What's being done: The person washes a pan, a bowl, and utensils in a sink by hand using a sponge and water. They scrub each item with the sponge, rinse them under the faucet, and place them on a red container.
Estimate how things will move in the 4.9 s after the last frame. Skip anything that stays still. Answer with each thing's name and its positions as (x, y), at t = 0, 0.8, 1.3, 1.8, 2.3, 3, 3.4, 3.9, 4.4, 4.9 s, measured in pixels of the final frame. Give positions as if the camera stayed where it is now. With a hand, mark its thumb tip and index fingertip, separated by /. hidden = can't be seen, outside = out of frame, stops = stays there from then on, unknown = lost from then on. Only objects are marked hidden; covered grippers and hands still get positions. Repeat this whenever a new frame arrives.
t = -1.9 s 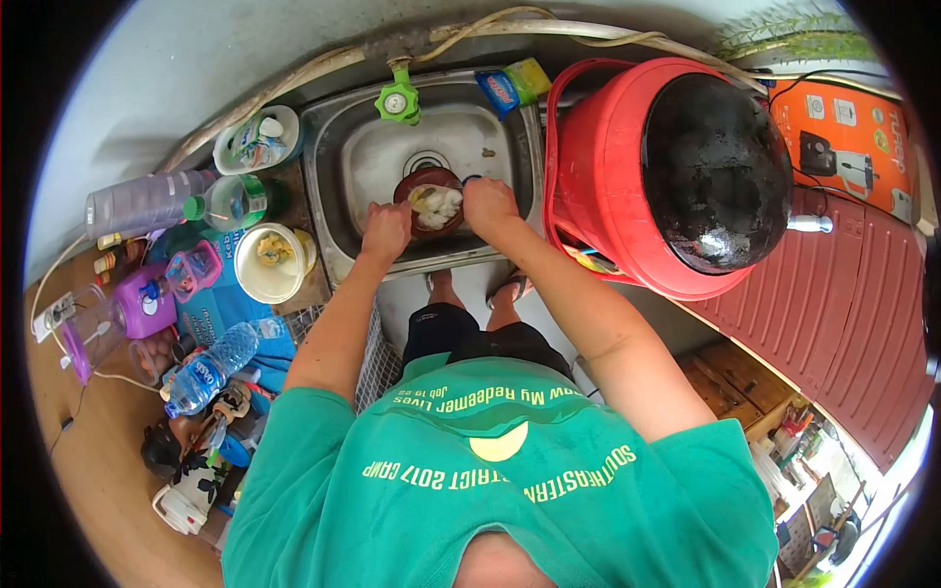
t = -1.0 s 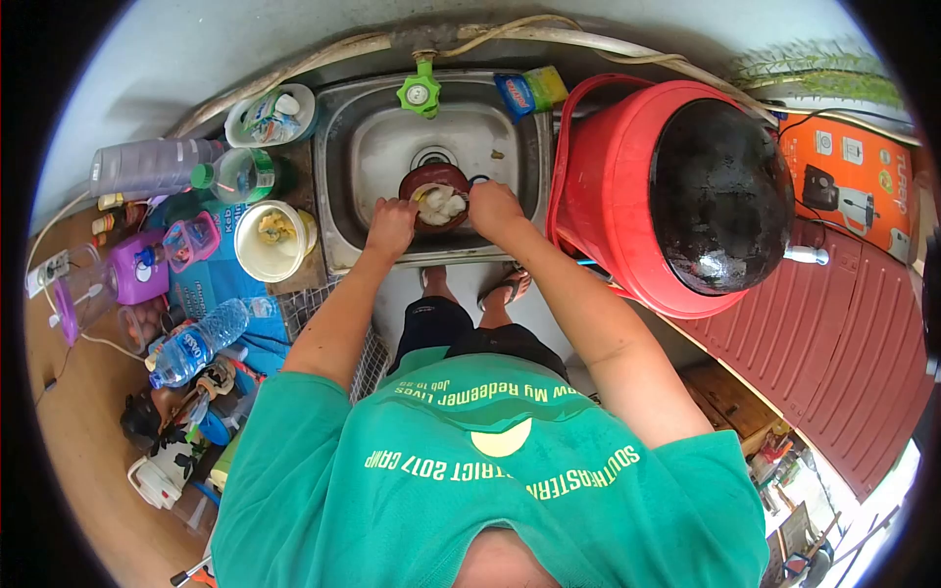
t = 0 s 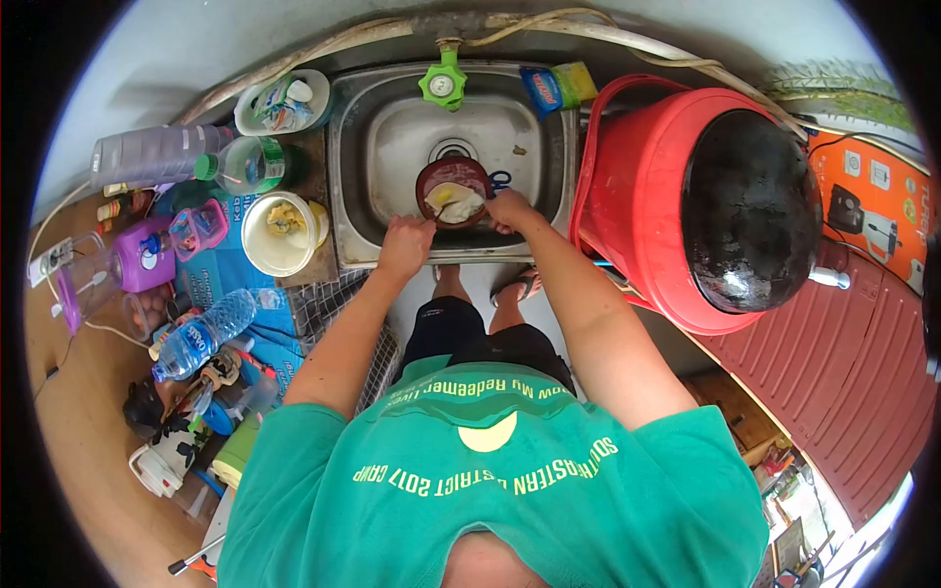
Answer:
red and black bowl: (453, 193) (452, 194) (445, 200) (446, 201) (436, 200) (439, 198) (465, 177) (488, 171) (502, 164) (496, 172)
metal spoon: (445, 207) (473, 231) (454, 213) (453, 212) (441, 207) (443, 204) (475, 204) (497, 207) (502, 204) (522, 200)
white food scraps: (456, 203) (461, 210) (454, 213) (453, 212) hidden hidden (470, 190) (481, 188) (490, 182) (489, 183)
left hand: (431, 228)/(428, 230) (437, 226)/(434, 222) (438, 233)/(434, 233) (442, 236)/(436, 238) (436, 234)/(431, 234) (434, 229)/(431, 230) (433, 222)/(433, 216) (426, 188)/(426, 184) (484, 248)/(492, 228) (523, 243)/(526, 226)
right hand: (482, 203)/(492, 216) (478, 198)/(485, 199) (469, 201)/(476, 195) (466, 205)/(476, 200) (446, 213)/(459, 211) (447, 212)/(461, 210) (495, 190)/(506, 200) (522, 191)/(515, 203) (528, 190)/(528, 207) (526, 201)/(524, 223)

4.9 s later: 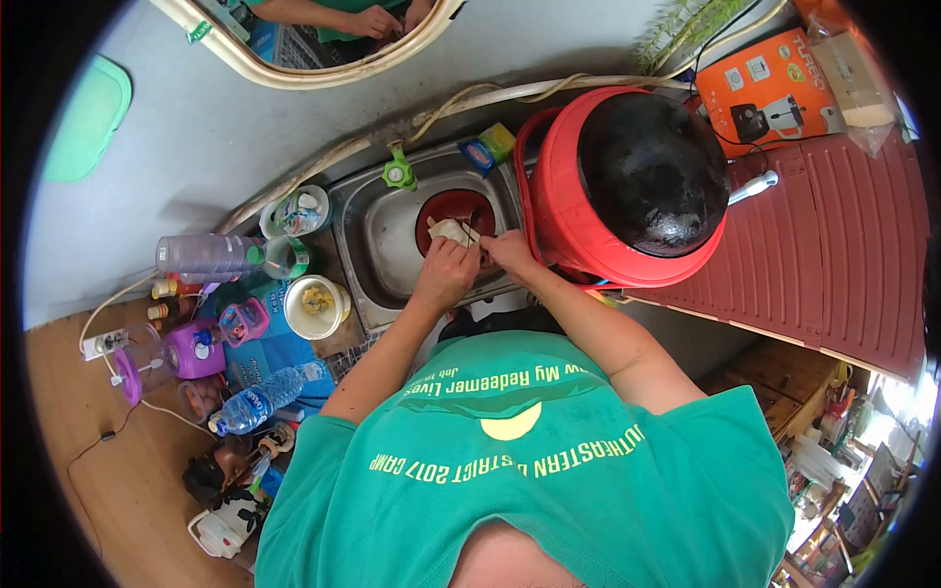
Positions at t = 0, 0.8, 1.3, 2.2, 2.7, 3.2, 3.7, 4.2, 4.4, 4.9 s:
red and black bowl: (454, 223) (493, 251) (546, 312) (683, 534) (695, 526) (703, 513) (671, 528) (670, 538) (671, 539) (680, 548)
metal spoon: (468, 231) (478, 226) (456, 250) (700, 538) (711, 510) (730, 499) (717, 486) (706, 508) (702, 518) (688, 541)
white food scraps: (451, 232) (486, 265) (538, 323) (673, 537) (687, 528) (701, 510) (668, 523) (668, 533) (666, 534) (674, 556)
left hand: (478, 260)/(476, 247) (468, 256)/(471, 249) (454, 261)/(448, 254) (702, 533)/(703, 530) (719, 510)/(713, 509) (740, 496)/(736, 496) (721, 484)/(721, 484) (700, 554)/(701, 549) (700, 544)/(700, 536) (695, 541)/(691, 538)
right hand: (481, 237)/(486, 253) (507, 266)/(505, 281) (566, 333)/(555, 349) (670, 549)/(660, 554) (683, 539)/(674, 544) (690, 524)/(684, 526) (658, 536)/(655, 536) (656, 546)/(652, 542) (657, 546)/(653, 540) (667, 550)/(663, 548)

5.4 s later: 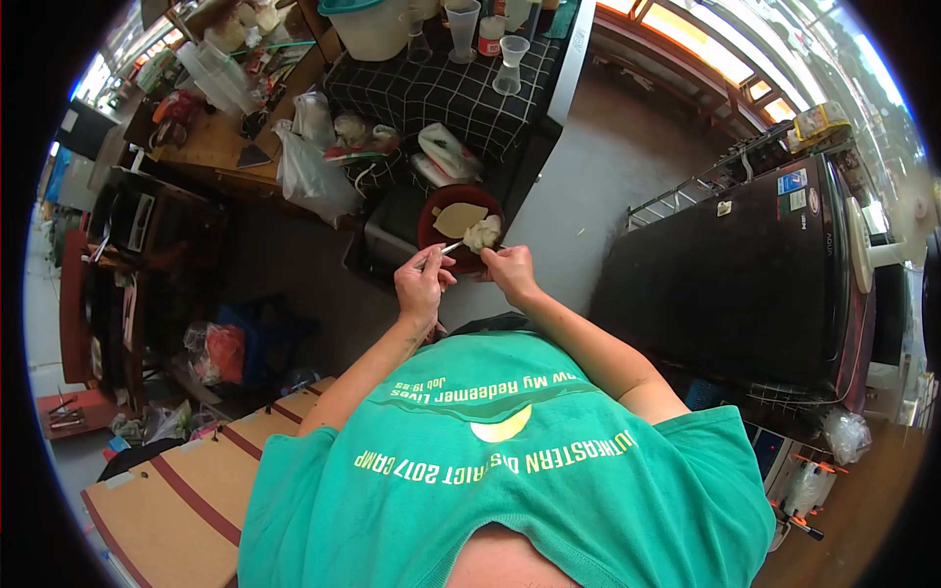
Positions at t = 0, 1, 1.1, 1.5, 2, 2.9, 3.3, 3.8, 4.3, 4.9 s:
red and black bowl: (460, 228) (420, 248) (421, 251) (446, 264) (473, 293) outside outside outside outside outside
metal spoon: (448, 248) (366, 265) (351, 271) (378, 261) (349, 282) (482, 568) (492, 573) hidden hidden outside
white food scraps: (482, 234) (384, 245) (366, 249) (380, 255) hidden hidden hidden hidden hidden hidden
left hand: (438, 244)/(446, 242) (338, 267)/(347, 263) (327, 271)/(334, 269) (365, 255)/(366, 255) (329, 294)/(335, 291) outside outside outside/(572, 587) outside outside
right hand: (484, 248)/(486, 268) (450, 261)/(453, 275) (454, 265)/(457, 279) (487, 298)/(487, 313) (503, 298)/(511, 311) (465, 561)/(471, 557) (481, 586)/(482, 584) outside/(490, 582) outside outside

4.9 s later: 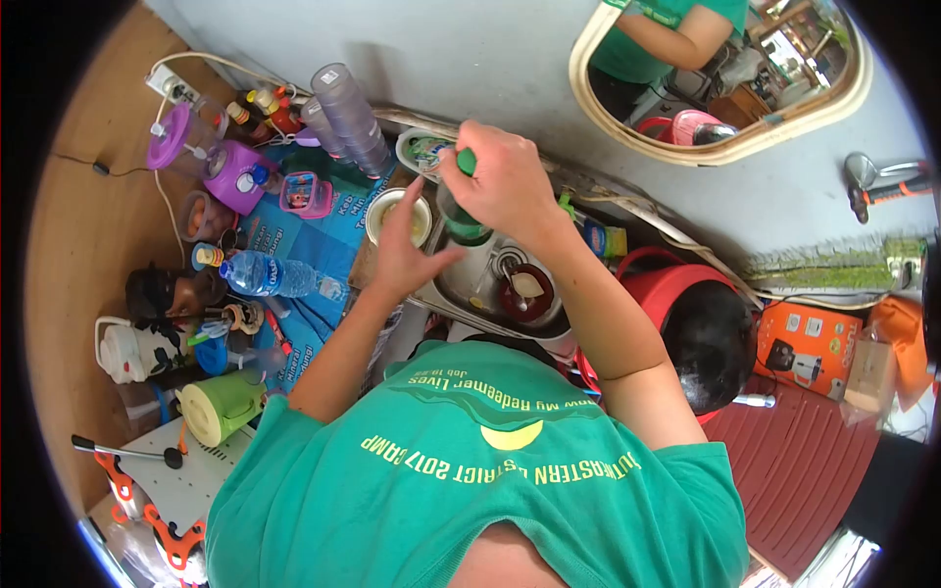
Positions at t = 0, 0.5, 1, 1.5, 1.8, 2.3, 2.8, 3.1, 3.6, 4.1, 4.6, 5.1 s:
green dish soap bottle: (465, 209) (441, 233) (393, 270) (361, 293) (350, 279) (355, 261) (374, 253) (384, 264) (384, 270) (394, 252) (392, 250) (375, 267)
green bottle cap: (466, 160) (495, 179) (446, 229) (472, 165) (472, 199) (473, 235) (429, 207) (421, 219) (433, 231) (439, 231) (429, 226) (379, 227)
left hand: (460, 237)/(424, 179) (450, 258)/(453, 188) (397, 294)/(403, 232) (372, 304)/(368, 248) (364, 287)/(351, 238) (366, 275)/(351, 226) (384, 270)/(372, 213) (385, 287)/(390, 226) (372, 293)/(400, 230) (384, 279)/(410, 220) (381, 275)/(394, 217) (370, 291)/(360, 235)
right hand: (448, 147)/(471, 151) (491, 183)/(501, 169) (441, 228)/(450, 218) (468, 179)/(460, 157) (477, 200)/(469, 194) (470, 240)/(469, 229) (425, 217)/(426, 197) (427, 231)/(417, 207) (441, 237)/(430, 216) (442, 218)/(458, 225) (424, 203)/(439, 214) (382, 223)/(409, 231)

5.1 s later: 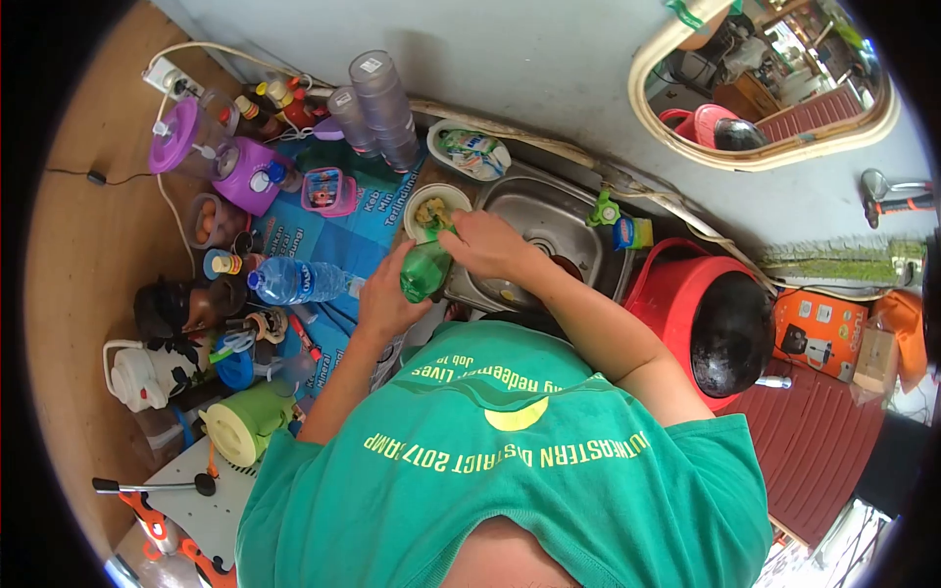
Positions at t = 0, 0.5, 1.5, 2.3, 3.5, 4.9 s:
green dish soap bottle: (425, 269) (407, 267) (445, 173) stops
green bottle cap: (438, 229) (432, 229) (452, 150) stops
round white plastic tub: (435, 212) (436, 216) (583, 245) (564, 241) (568, 239) (568, 234)
worn yellow sponge: (434, 212) (434, 212) (586, 245) (562, 240) hidden (557, 242)
left hand: (426, 295)/(414, 237) (409, 291)/(384, 238) (489, 233)/(466, 197) (612, 200)/(608, 217) (573, 250)/(569, 234) (591, 207)/(586, 198)
right hand: (442, 225)/(465, 232) (440, 206)/(467, 219) (593, 255)/(586, 266) (578, 257)/(572, 264) (589, 251)/(582, 257) (576, 250)/(570, 249)

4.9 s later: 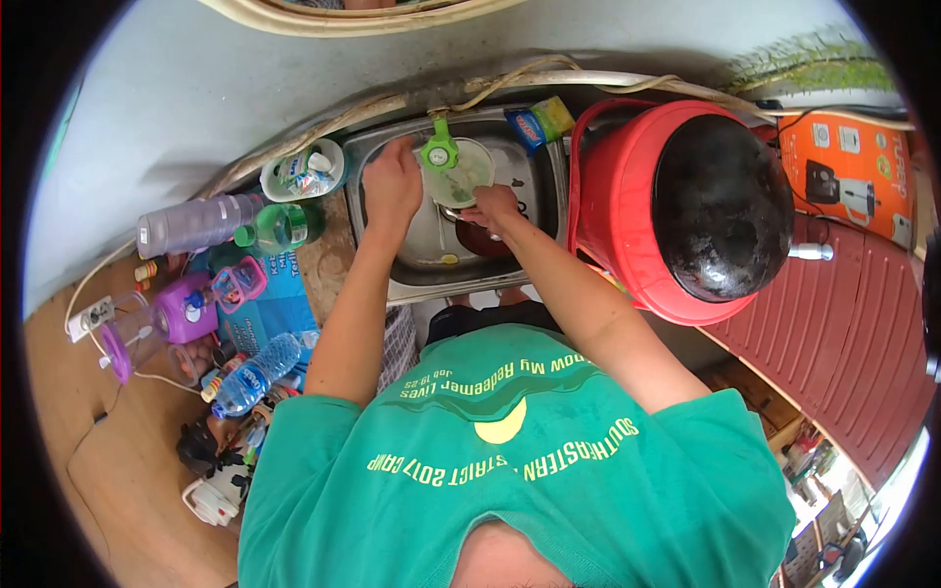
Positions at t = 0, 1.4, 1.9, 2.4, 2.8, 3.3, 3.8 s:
red and black bowl: (484, 232) (484, 232) (484, 232) (471, 219) (483, 188) (459, 204) (476, 197)
round white plastic tub: (459, 173) (303, 280) stops
worn yellow sponge: (462, 182) hidden hidden (285, 257) (380, 222) (470, 184) (467, 204)
left hand: (425, 155)/(419, 145) (325, 269)/(318, 268) (311, 267)/(310, 264) (292, 256)/(284, 249) (396, 212)/(387, 227) (478, 183)/(463, 177) (469, 204)/(471, 199)
right hand: (474, 188)/(470, 189) (326, 275)/(330, 276) (437, 232)/(444, 215) (488, 211)/(489, 190) (497, 196)/(476, 169) (493, 198)/(496, 166) (498, 193)/(491, 176)

